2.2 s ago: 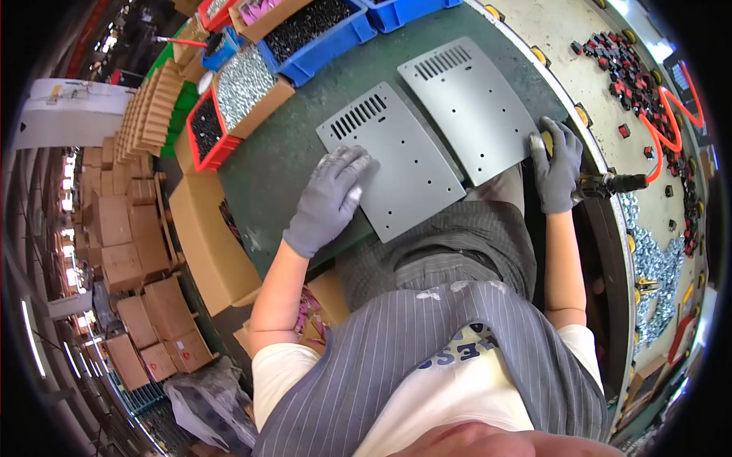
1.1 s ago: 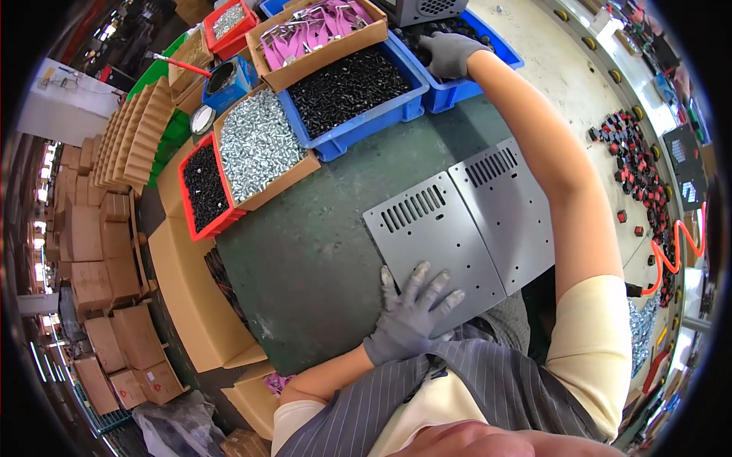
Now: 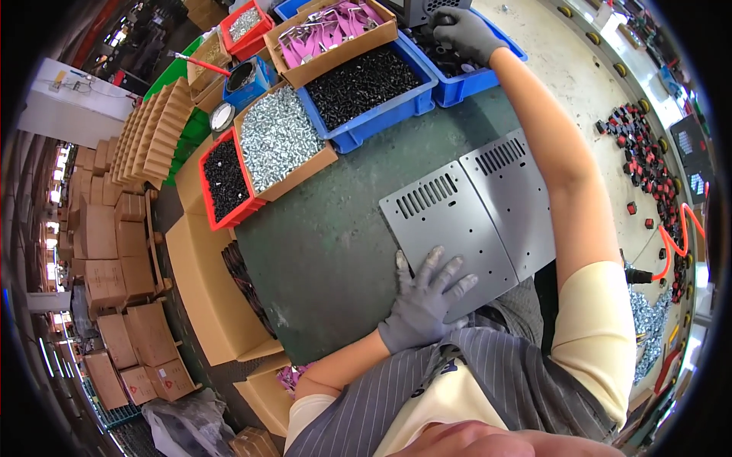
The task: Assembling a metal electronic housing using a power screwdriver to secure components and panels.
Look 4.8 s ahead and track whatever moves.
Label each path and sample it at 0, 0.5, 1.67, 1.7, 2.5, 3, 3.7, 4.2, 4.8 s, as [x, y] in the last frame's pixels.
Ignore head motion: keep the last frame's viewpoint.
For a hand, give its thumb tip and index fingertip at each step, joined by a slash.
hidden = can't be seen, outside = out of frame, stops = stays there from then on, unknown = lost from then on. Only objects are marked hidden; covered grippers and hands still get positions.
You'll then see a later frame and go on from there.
pneumatic power screwdriver: [634, 275] [634, 275] [634, 275] [634, 275] [634, 275] [634, 275] [634, 275] [605, 271] [640, 300]
left hand: [468, 320]/[474, 279] [464, 265]/[435, 194] [462, 231]/[460, 209] [463, 229]/[460, 209] [428, 202]/[436, 191] [427, 197]/[429, 181] [290, 127]/[277, 117] [246, 120]/[246, 114] [230, 126]/[238, 115]
right hand: [436, 34]/[433, 26] [469, 224]/[450, 196] [446, 64]/[451, 53] [442, 61]/[448, 53] [466, 68]/[455, 55] [467, 63]/[461, 44] [571, 301]/[572, 305] [598, 270]/[604, 252] [630, 266]/[642, 253]

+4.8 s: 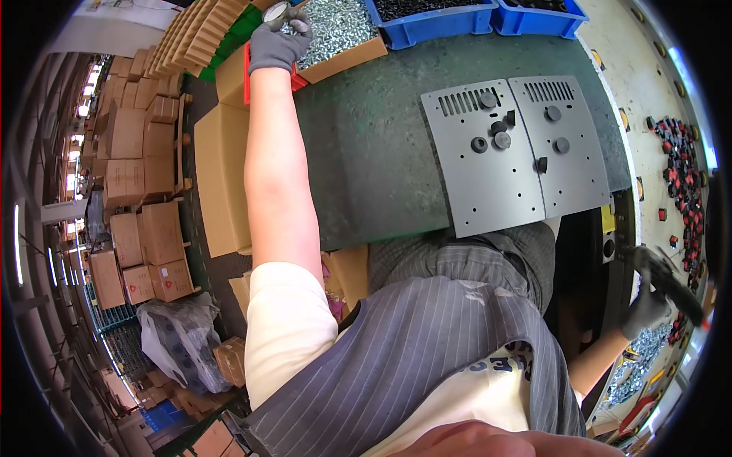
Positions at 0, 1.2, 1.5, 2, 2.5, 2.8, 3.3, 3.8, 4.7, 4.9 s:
pneumatic power screwdriver: [663, 280] [606, 178] [604, 209] [632, 173] [622, 145] [592, 88] [492, 24] [456, 27] [612, 130] [618, 140]
handful of silver screws: [293, 31] [451, 187] [466, 190] [458, 169] hidden hidden hidden hidden [449, 160] [452, 163]
black rubber foot: [487, 101] [487, 101] [487, 101] [487, 101] [453, 103] [435, 104] [441, 108] [441, 107] [433, 106] [433, 106]
left hand: [285, 18]/[296, 10] [457, 155]/[480, 155] [469, 155]/[492, 160] [464, 130]/[486, 144] [459, 100]/[454, 96] [445, 112]/[438, 90] [450, 116]/[443, 98] [453, 114]/[442, 102] [461, 122]/[482, 131] [466, 133]/[476, 139]
right hand: [651, 264]/[665, 258] [598, 196]/[621, 149] [598, 218]/[629, 200] [661, 173]/[668, 147] [635, 140]/[636, 93] [590, 77]/[577, 34] [452, 29]/[446, 9] [421, 38]/[413, 19] [605, 130]/[587, 69] [618, 145]/[604, 83]

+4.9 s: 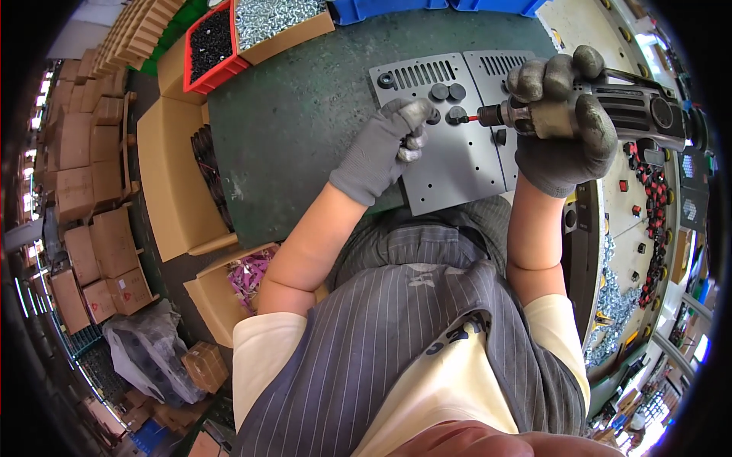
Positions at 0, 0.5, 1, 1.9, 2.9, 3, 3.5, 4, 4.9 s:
pneumatic power screwdriver: [589, 115] [597, 125] [604, 154] [611, 124] [489, 1] outside outside [613, 134] [614, 124]
handful of silver screws: [407, 139] [425, 145] [450, 152] hidden hidden hidden [398, 104] [450, 142] hidden
black rubber foot: [456, 93] [456, 93] [456, 93] [455, 92] [451, 68] stops
left hand: [423, 107]/[433, 114] [429, 103]/[448, 115] [451, 107]/[470, 120] [468, 101]/[461, 93] [460, 78]/[448, 65] [458, 80]/[448, 65] [407, 76]/[421, 71] [458, 101]/[480, 126] [437, 94]/[423, 88]
right hand: [596, 121]/[582, 59] [591, 128]/[587, 62] [597, 161]/[616, 107] [621, 122]/[615, 82] [462, 4]/outside [454, 12]/outside [488, 22]/outside [600, 135]/[611, 84] [614, 123]/[608, 82]

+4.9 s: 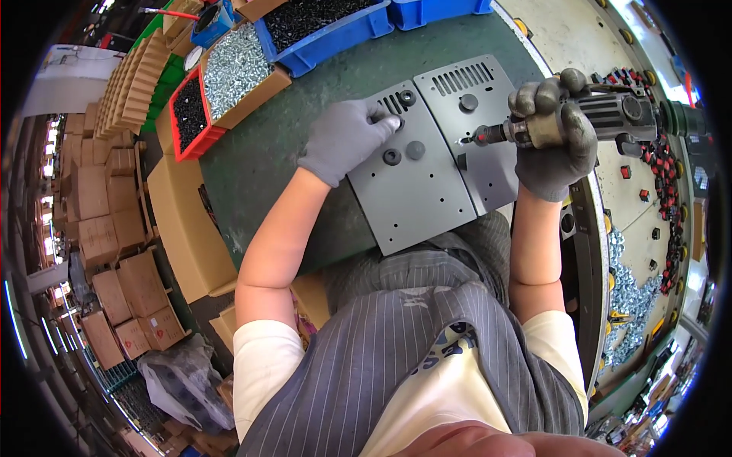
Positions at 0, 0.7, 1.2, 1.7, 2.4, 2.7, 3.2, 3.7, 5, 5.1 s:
pneumatic power screwdriver: [581, 121] [477, 10] [443, 5] [548, 89] [609, 164] [624, 131] [598, 55] outside [609, 195] [612, 200]
handful of silver screws: hidden hidden [367, 106] [386, 151] [443, 181] hidden hidden hidden [433, 194] [438, 198]
black rubber foot: [395, 122] [431, 89] stops
black rubber foot: [468, 103] [468, 103] [468, 103] [468, 103] [468, 103] [472, 105] [478, 69] [486, 64] [492, 68] [492, 68]
left hand: [397, 128]/[386, 122] [440, 97]/[431, 83] [372, 79]/[382, 73] [378, 119]/[394, 106] [467, 144]/[490, 156] [480, 111]/[479, 93] [483, 76]/[476, 60] [493, 75]/[484, 59] [446, 165]/[464, 162] [449, 166]/[472, 167]
right hand: [579, 121]/[566, 70] [442, 23]/[447, 6] [419, 31]/[415, 12] [546, 101]/[518, 28] [617, 176]/[622, 120] [634, 134]/[622, 88] [581, 47]/[577, 27] [483, 17]/[487, 9] [618, 211]/[618, 132] [618, 216]/[622, 138]

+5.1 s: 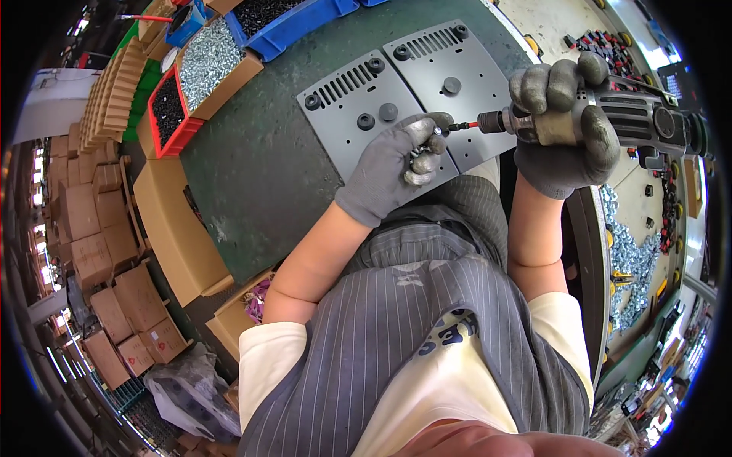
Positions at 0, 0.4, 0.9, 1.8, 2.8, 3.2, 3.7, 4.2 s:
pneumatic power screwdriver: [592, 120] [601, 159] [618, 143] [600, 95] [596, 124] [578, 128] [576, 146] [597, 129]
handful of silver screws: [416, 157] [436, 161] hidden hidden [373, 118] [409, 161] [417, 174] [426, 155]
black rubber foot: [451, 86] [451, 86] [447, 84] [525, 124] hidden hidden hidden [524, 120]
left hand: [423, 123]/[447, 123] [450, 131]/[475, 134] [458, 80]/[447, 73] [531, 138]/[524, 122] [373, 93]/[387, 76] [418, 131]/[431, 122] [427, 141]/[452, 138] [430, 120]/[452, 126]
right hand: [602, 136]/[588, 57] [588, 188]/[615, 122] [635, 149]/[623, 104] [572, 97]/[572, 66] [598, 135]/[583, 64] [583, 140]/[560, 56] [577, 163]/[571, 75] [617, 129]/[594, 79]

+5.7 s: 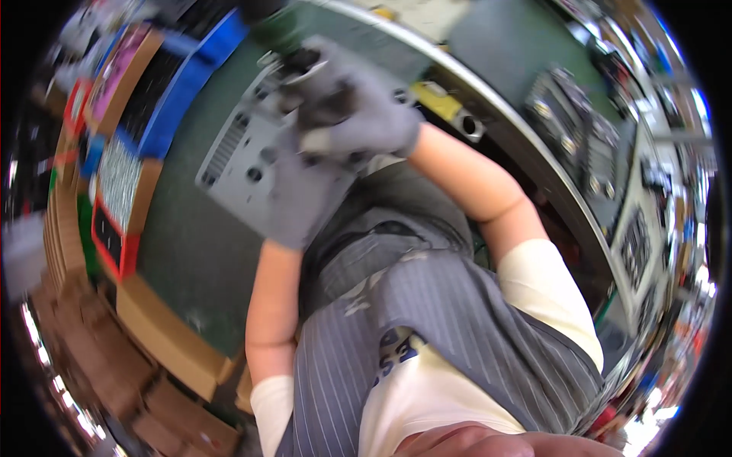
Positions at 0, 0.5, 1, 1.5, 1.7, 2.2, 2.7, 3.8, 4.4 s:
pneumatic power screwdriver: [307, 78] [400, 90] [414, 142] [454, 104] [457, 116] [416, 128] [381, 120] [346, 157] [363, 176]
handful of silver screws: hidden [293, 189] [330, 215] hidden hidden hidden hidden [301, 234] hidden
black rubber foot: [268, 155] [268, 155] [268, 155] [278, 155] [328, 186] [359, 184] [350, 187] stops
black rubber foot: [254, 175] [254, 175] [254, 175] [254, 175] [254, 175] [254, 175] [254, 175] [254, 175] [267, 209]
left hand: [316, 132]/[309, 118] [277, 160]/[309, 174] [315, 163]/[331, 197] [297, 158]/[279, 143] [345, 189]/[336, 173] [371, 190]/[360, 172] [341, 179]/[332, 164] [284, 196]/[314, 192] [280, 208]/[268, 190]
right hand: [313, 146]/[288, 100] [380, 112]/[339, 29] [425, 150]/[393, 83] [475, 102]/[421, 38] [474, 121]/[421, 57] [380, 156]/[367, 94] [349, 176]/[335, 138] [349, 164]/[285, 84] [375, 182]/[304, 118]

